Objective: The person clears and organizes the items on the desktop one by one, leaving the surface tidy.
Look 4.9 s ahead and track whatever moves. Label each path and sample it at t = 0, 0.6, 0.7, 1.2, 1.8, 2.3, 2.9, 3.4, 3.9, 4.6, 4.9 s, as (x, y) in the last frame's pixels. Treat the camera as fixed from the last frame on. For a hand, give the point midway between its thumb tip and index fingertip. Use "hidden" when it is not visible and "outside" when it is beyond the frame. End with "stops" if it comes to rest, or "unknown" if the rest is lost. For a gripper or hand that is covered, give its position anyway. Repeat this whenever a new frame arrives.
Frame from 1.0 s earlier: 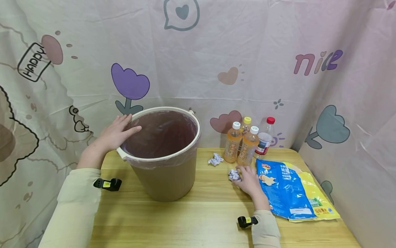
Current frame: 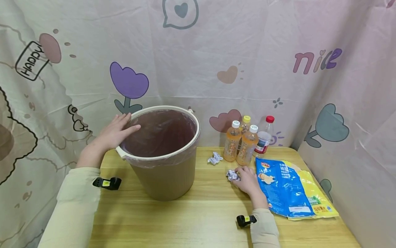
crumpled white paper ball: (233, 176) (233, 176) (233, 176) (233, 177) (234, 173) (234, 167) (232, 164) (226, 162) (219, 158) (214, 147) (213, 141)
right hand: (230, 177) (230, 179) (229, 179) (229, 179) (230, 175) (230, 169) (229, 166) (224, 164) (217, 160) (213, 148) (212, 142)

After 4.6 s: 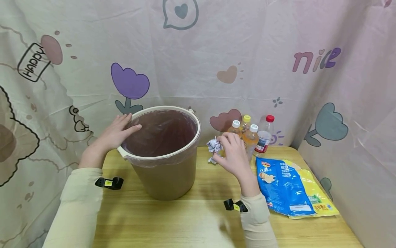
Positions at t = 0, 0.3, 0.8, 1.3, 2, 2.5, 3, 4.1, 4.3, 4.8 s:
crumpled white paper ball: (214, 146) (213, 140) (210, 133) (200, 127) (181, 123) (166, 121) (159, 117) (159, 153) hidden hidden
right hand: (213, 148) (212, 142) (209, 135) (199, 129) (180, 125) (165, 122) (157, 117) (148, 119) (149, 118) (155, 119)

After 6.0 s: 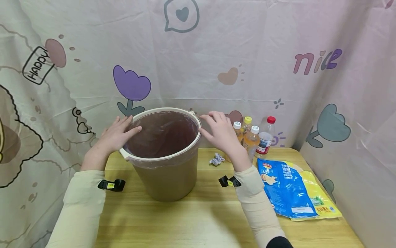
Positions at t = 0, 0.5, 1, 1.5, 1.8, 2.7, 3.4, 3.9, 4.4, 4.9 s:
crumpled white paper ball: (217, 160) (217, 160) (217, 160) (217, 160) (217, 160) (214, 160) (216, 163) (216, 166) (217, 168) (217, 171)
right hand: (196, 124) (207, 131) (210, 143) (212, 153) (211, 158) (209, 159) (211, 165) (214, 168) (214, 171) (214, 173)

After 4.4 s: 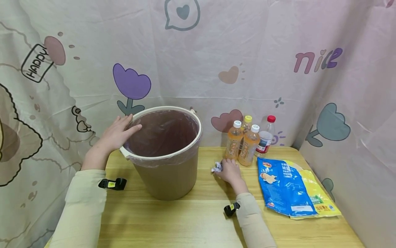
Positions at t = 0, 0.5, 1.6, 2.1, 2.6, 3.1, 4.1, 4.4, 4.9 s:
crumpled white paper ball: (217, 167) (217, 170) (220, 168) (221, 165) (220, 160) (218, 152) (213, 137) (210, 133) (201, 129)
right hand: (214, 170) (214, 172) (217, 171) (218, 168) (219, 163) (216, 154) (210, 138) (207, 134) (198, 130)

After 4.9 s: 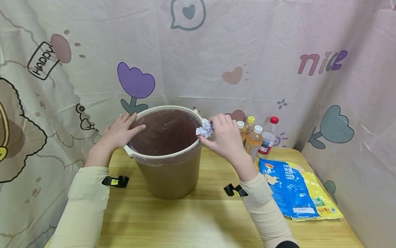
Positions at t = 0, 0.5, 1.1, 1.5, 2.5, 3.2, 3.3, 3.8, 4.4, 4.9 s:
crumpled white paper ball: (205, 129) (193, 126) (185, 124) (178, 122) (171, 128) (171, 147) hidden hidden hidden hidden
right hand: (202, 130) (189, 127) (180, 125) (174, 125) (166, 129) (166, 129) (165, 129) (165, 128) (170, 128) (178, 134)

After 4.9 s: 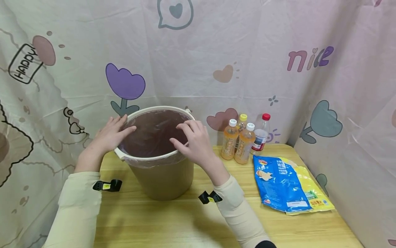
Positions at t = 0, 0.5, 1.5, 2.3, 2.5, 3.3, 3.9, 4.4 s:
right hand: (170, 135) (187, 139) (224, 145) (243, 140) (245, 138) (249, 135) (247, 133) (245, 134)

